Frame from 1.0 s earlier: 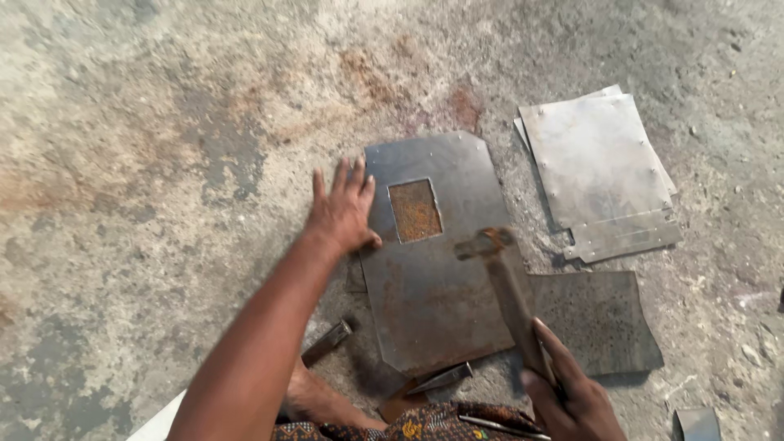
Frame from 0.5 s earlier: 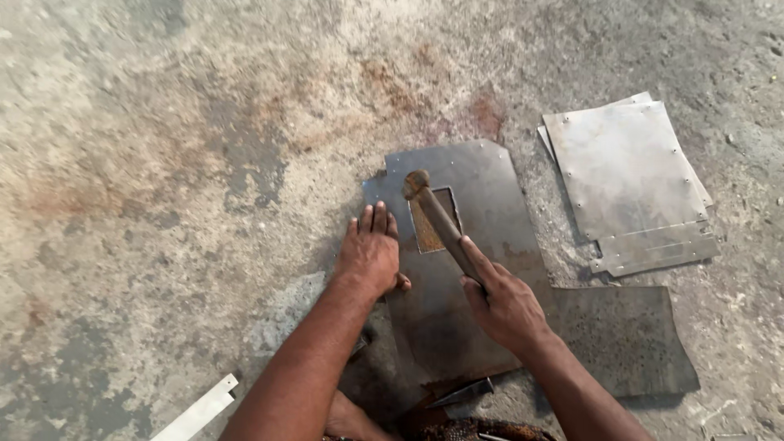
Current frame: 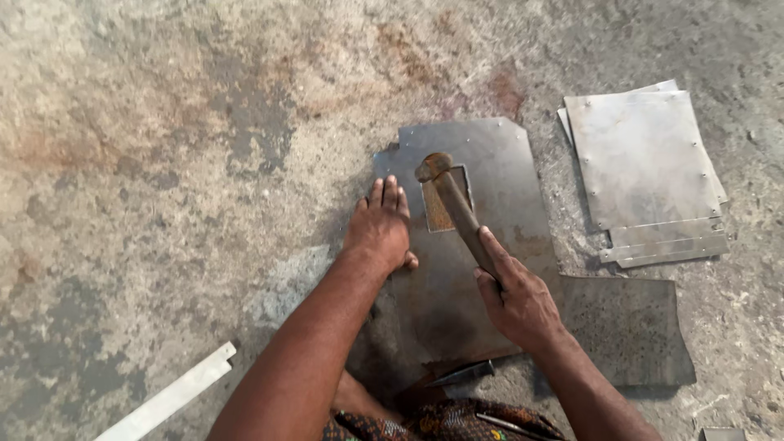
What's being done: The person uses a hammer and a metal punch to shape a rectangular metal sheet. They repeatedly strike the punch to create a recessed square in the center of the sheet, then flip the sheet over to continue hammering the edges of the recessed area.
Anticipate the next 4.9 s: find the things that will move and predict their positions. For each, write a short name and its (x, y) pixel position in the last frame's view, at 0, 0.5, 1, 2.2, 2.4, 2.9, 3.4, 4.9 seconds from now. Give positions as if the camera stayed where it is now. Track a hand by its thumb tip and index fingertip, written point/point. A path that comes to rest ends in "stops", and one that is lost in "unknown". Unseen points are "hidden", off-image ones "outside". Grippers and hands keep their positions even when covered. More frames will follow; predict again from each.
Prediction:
wooden-handled hammer: (466, 223) (466, 234) (471, 244) (474, 267) (475, 272) (579, 332) (584, 324) (660, 332)
dark metal sheet with square cutout: (466, 243) (467, 245) (474, 241) (468, 241) (468, 242) (474, 240) (467, 232) (420, 203)
left hand: (417, 267)/(400, 185) (415, 263)/(399, 185) (417, 264)/(403, 184) (414, 268)/(396, 185) (415, 265)/(398, 184) (422, 255)/(401, 173) (415, 184)/(371, 169) (456, 289)/(468, 274)
right hand: (479, 275)/(486, 226) (478, 286)/(487, 237) (489, 295)/(495, 246) (502, 320)/(504, 268) (502, 323)/(501, 270) (571, 396)/(588, 341) (579, 370)/(590, 330) (644, 358)/(667, 315)

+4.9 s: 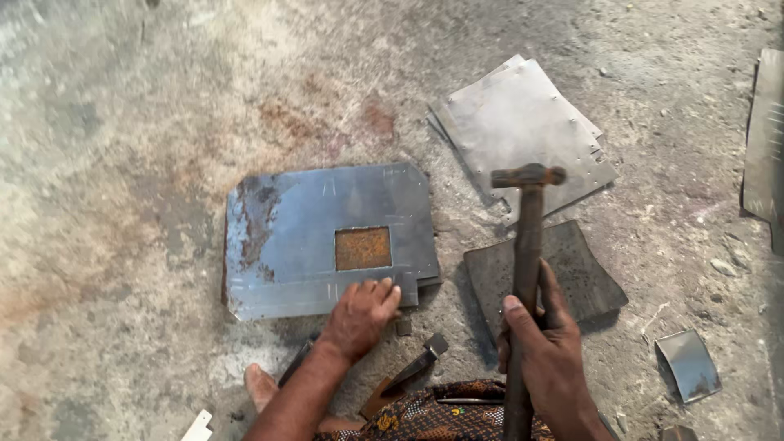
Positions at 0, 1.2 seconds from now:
wooden-handled hammer: (526, 279) (437, 265)
left hand: (387, 301)/(394, 285) (400, 288)/(382, 222)
right hand: (511, 305)/(534, 263) (461, 309)/(455, 263)

